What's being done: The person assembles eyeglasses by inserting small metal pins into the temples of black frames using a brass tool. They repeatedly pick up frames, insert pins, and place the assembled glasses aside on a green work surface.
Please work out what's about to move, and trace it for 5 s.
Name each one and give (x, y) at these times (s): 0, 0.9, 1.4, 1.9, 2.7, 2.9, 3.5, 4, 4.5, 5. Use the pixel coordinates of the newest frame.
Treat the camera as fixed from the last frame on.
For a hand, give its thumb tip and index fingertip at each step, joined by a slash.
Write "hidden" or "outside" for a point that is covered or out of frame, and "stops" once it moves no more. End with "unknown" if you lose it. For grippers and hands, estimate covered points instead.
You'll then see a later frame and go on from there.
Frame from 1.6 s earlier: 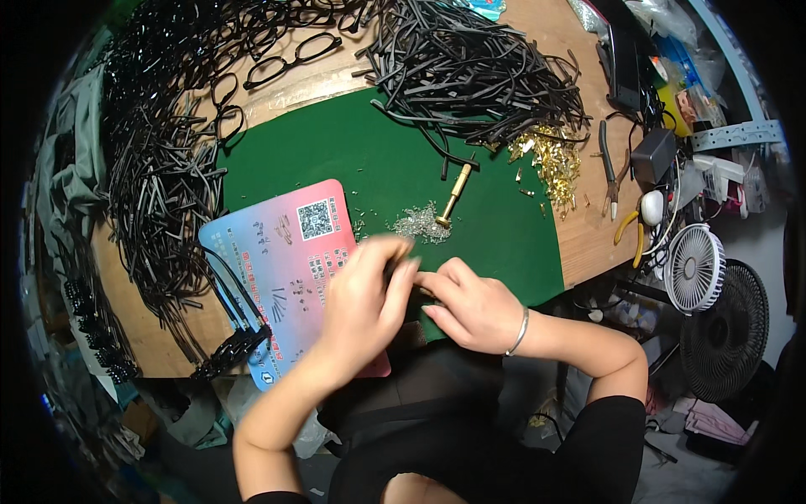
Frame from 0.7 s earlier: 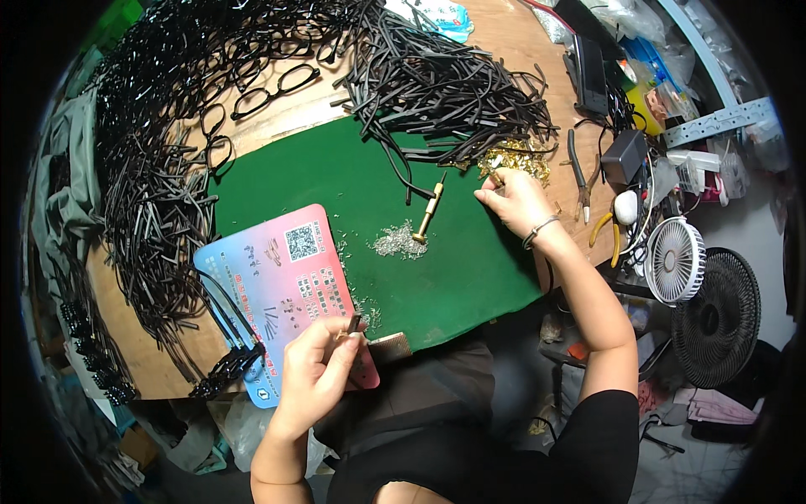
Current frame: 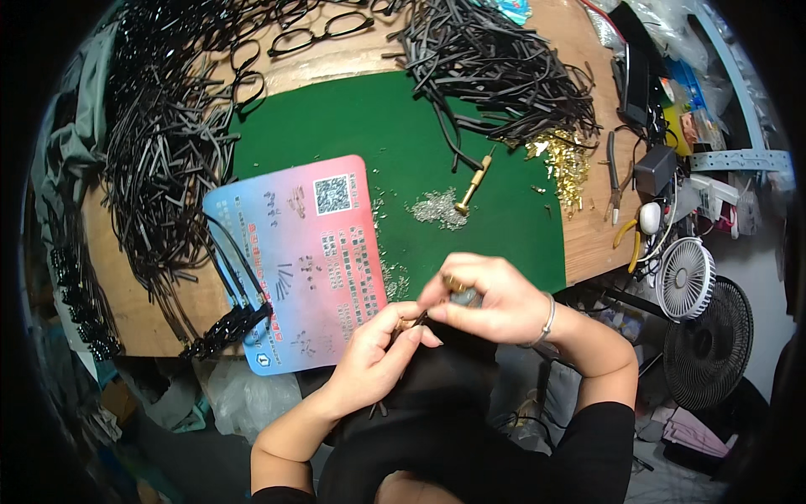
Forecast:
green-handled screwdriver with brass tip: (463, 294) (458, 289) (460, 278) (457, 284) (460, 284) (449, 292) (458, 280) (479, 259) (474, 260) (417, 303)
black eyeglass temple arm: (393, 353) (387, 352) (399, 339) (398, 342) (397, 343) (395, 342) (369, 310) (371, 311) (371, 320) (367, 329)
small gold hinge piece: (426, 311) (430, 326) (440, 312) (428, 312) (430, 314) (424, 315) (381, 275) (384, 280) (371, 281) (378, 279)
left hand: (418, 329)/(430, 307) (421, 338)/(437, 322) (429, 325)/(443, 308) (422, 326)/(430, 307) (416, 329)/(432, 317) (417, 328)/(434, 308) (370, 297)/(378, 272) (369, 302)/(380, 276) (366, 296)/(374, 275) (372, 297)/(378, 274)
right hand: (435, 313)/(432, 301) (432, 329)/(431, 308) (424, 301)/(423, 296) (417, 295)/(426, 287) (428, 296)/(428, 304) (419, 298)/(417, 301) (439, 300)/(452, 242) (465, 275)/(453, 241) (463, 276)/(446, 241) (409, 312)/(392, 290)

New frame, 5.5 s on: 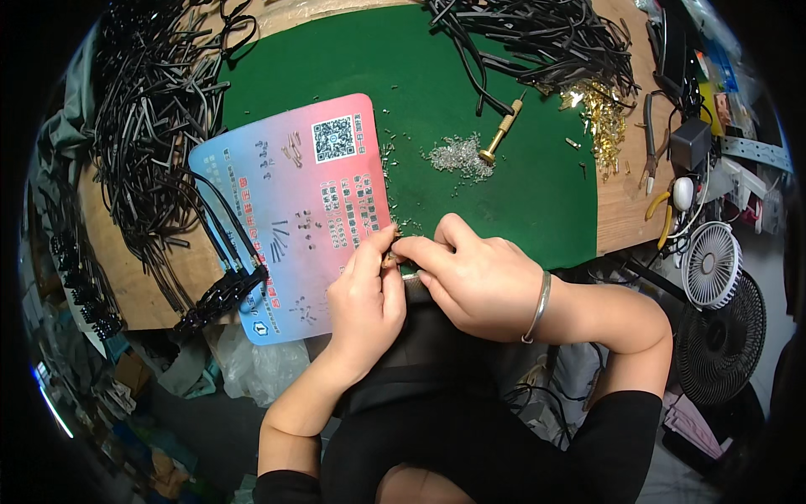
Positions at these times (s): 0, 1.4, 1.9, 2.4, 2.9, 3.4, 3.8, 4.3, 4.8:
green-handled screwdriver with brass tip: (431, 268) (439, 213) outside (445, 291) (451, 259) (482, 245) (465, 233) (453, 245) (435, 246)
black eyeglass front frame: outside outside outside (402, 290) (399, 293) (372, 313) (373, 311) (381, 310) (374, 317)
black eyeglass temple arm: hidden (343, 314) (314, 333) (333, 296) (357, 307) (358, 329) (360, 326) (372, 330) (345, 331)
black eyeglass temple arm: (383, 283) (359, 304) (360, 299) (281, 256) (277, 250) (320, 310) (319, 305) (335, 305) (296, 236)
small gold hinge piece: (393, 237) (341, 212) hidden hidden hidden hidden hidden hidden hidden
left hand: (385, 261)/(388, 226) (344, 243)/(357, 223) (354, 271)/(349, 258) (320, 231)/(315, 223) (344, 232)/(342, 227) (354, 252)/(360, 239) (355, 248)/(359, 238) (372, 251)/(371, 239) (367, 243)/(370, 234)
right hand: (427, 282)/(414, 254) (412, 226)/(417, 207) (344, 3)/outside (432, 297)/(434, 280) (440, 277)/(433, 240) (469, 267)/(464, 221) (451, 257)/(427, 218) (451, 259)/(416, 227) (423, 273)/(391, 247)

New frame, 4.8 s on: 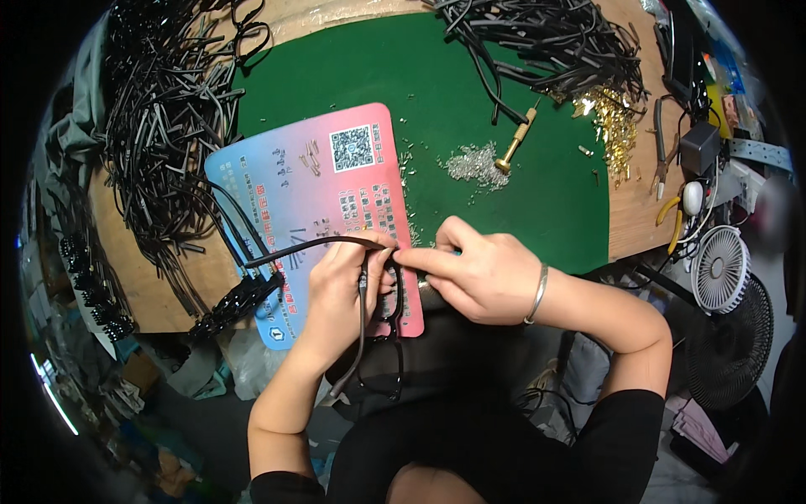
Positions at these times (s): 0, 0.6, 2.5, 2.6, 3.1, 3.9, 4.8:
green-handled screwdriver with brass tip: (451, 255) (442, 252) (485, 250) (485, 249) (453, 294) (444, 295) (474, 267)
black eyeglass front frame: (392, 324) (394, 323) (373, 239) (373, 239) (373, 237) (376, 236) (334, 367)
black eyeglass temple arm: (361, 338) (378, 337) (344, 382) (346, 383) (360, 380) (370, 383) hidden
black eyeglass temple arm: (314, 243) (326, 248) (276, 170) (275, 170) (280, 174) (292, 163) (222, 313)
left hand: (384, 251)/(387, 242) (383, 251)/(385, 242) (398, 323)/(392, 315) (398, 322)/(392, 315) (398, 313)/(393, 307) (402, 309)/(392, 309) (401, 401)/(363, 365)
right hand: (439, 281)/(408, 256) (437, 270)/(412, 247) (474, 271)/(445, 240) (473, 272)/(445, 239) (451, 315)/(421, 304) (442, 312)/(415, 290) (463, 282)/(445, 248)

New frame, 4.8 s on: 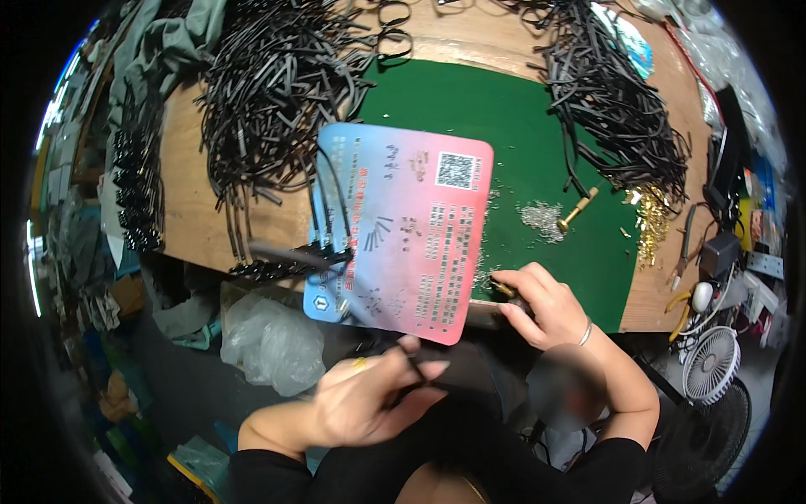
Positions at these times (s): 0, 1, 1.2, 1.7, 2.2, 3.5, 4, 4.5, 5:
green-handled screwdriver with brass tip: (516, 299) (520, 298) (515, 299) (609, 271) (635, 276) (524, 301) (552, 294) (552, 279) (554, 278)
black eyeglass front frame: (384, 343) (301, 256) stops
black eyeglass temple arm: (302, 258) (326, 193) stops
black eyeglass temple arm: hidden hidden (264, 173) (213, 173) (436, 310) (463, 337) (446, 301) (446, 302) (427, 318)
small gold hinge piece: hidden hidden hidden hidden (600, 270) (483, 326) (460, 287) (457, 283) (457, 273)
left hand: (430, 391)/(423, 342) (280, 221)/(281, 208) (261, 203)/(264, 195) (188, 156)/(194, 148) (436, 298)/(447, 275) (470, 337)/(485, 327) (450, 305)/(466, 283) (444, 301)/(459, 276) (451, 287)/(463, 270)
right hand: (504, 309)/(498, 277) (507, 305)/(504, 280) (501, 305)/(500, 280) (589, 266)/(593, 259) (607, 279)/(610, 277) (493, 326)/(486, 312) (533, 305)/(541, 272) (538, 285)/(537, 255) (533, 293)/(530, 261)

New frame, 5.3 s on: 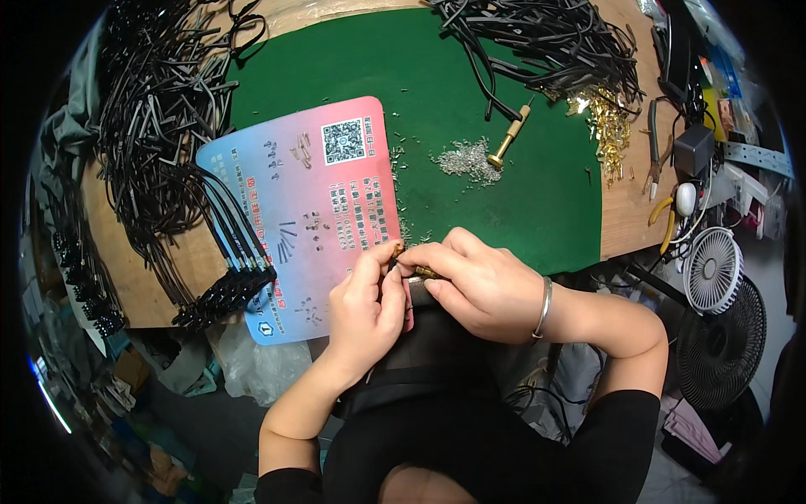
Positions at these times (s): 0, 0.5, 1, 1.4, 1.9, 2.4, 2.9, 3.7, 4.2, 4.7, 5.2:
green-handled screwdriver with brass tip: (438, 277) (453, 303) (442, 275) (458, 249) (481, 240) (588, 174) (500, 266) (477, 248) (508, 225) (499, 222) (436, 275)
black eyeglass temple arm: (384, 290) (392, 286) (395, 285) (368, 221) hidden hidden hidden hidden hidden hidden hidden
black eyeglass temple arm: hidden hidden hidden hidden (456, 53) (400, 238) (409, 329) (401, 312) (401, 274) (389, 288) (381, 294)
small gold hinge piece: (398, 249) (399, 246) (403, 244) (374, 191) hidden hidden hidden hidden hidden hidden hidden
small gold hinge piece: hidden hidden hidden hidden hidden (582, 168) (446, 284) (436, 286) (409, 243) (388, 248) (396, 244)
left hand: (394, 268)/(397, 244) (393, 267)/(391, 238) (394, 266)/(398, 236) (375, 220)/(378, 188) (466, 37)/(442, 30) (405, 210)/(400, 152) (438, 307)/(451, 276) (428, 305)/(447, 278) (394, 266)/(405, 235) (385, 270)/(391, 241) (388, 266)/(393, 241)
right hand: (436, 287)/(410, 262) (428, 274)/(402, 267) (421, 277)/(405, 250) (455, 263)/(446, 225) (471, 249)/(463, 225) (581, 173)/(589, 158) (469, 286)/(464, 273) (440, 281)/(441, 260) (485, 245)/(477, 207) (485, 243)/(464, 205) (431, 286)/(413, 261)

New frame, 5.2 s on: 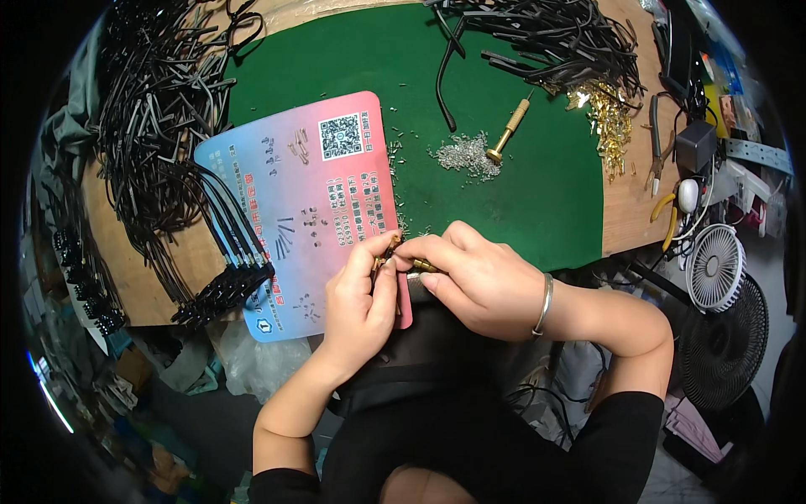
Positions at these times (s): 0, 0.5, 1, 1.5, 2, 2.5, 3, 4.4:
green-handled screwdriver with brass tip: (436, 271) (448, 290) (446, 290) (455, 228) (253, 40) (357, 41) (318, 74) (451, 261)
black eyeglass front frame: (244, 19) (244, 19) (244, 19) (244, 19) (251, 8) (333, 59) (327, 57) (402, 297)
black eyeglass temple arm: hidden hidden hidden (353, 245) (360, 348) (366, 298) (378, 300) (380, 287)
black eyeglass temple arm: (380, 290) (389, 278) (387, 273) (360, 225) (425, 282) (378, 184) (296, 257) (276, 241)
small gold hinge piece: (395, 239) (396, 237) (396, 232) (361, 199) hidden hidden hidden hidden
left hand: (387, 262)/(392, 236) (389, 263)/(392, 226) (383, 261)/(391, 224) (361, 239)/(376, 206) (340, 307)/(339, 230) (367, 238)/(366, 239) (350, 248)/(345, 240) (348, 227)/(346, 222)
right hand: (430, 282)/(412, 257) (422, 262)/(402, 250) (413, 258)/(399, 256) (448, 248)/(441, 209) (254, 63)/(266, 50) (346, 60)/(353, 48) (327, 85)/(328, 78) (430, 278)/(429, 235)

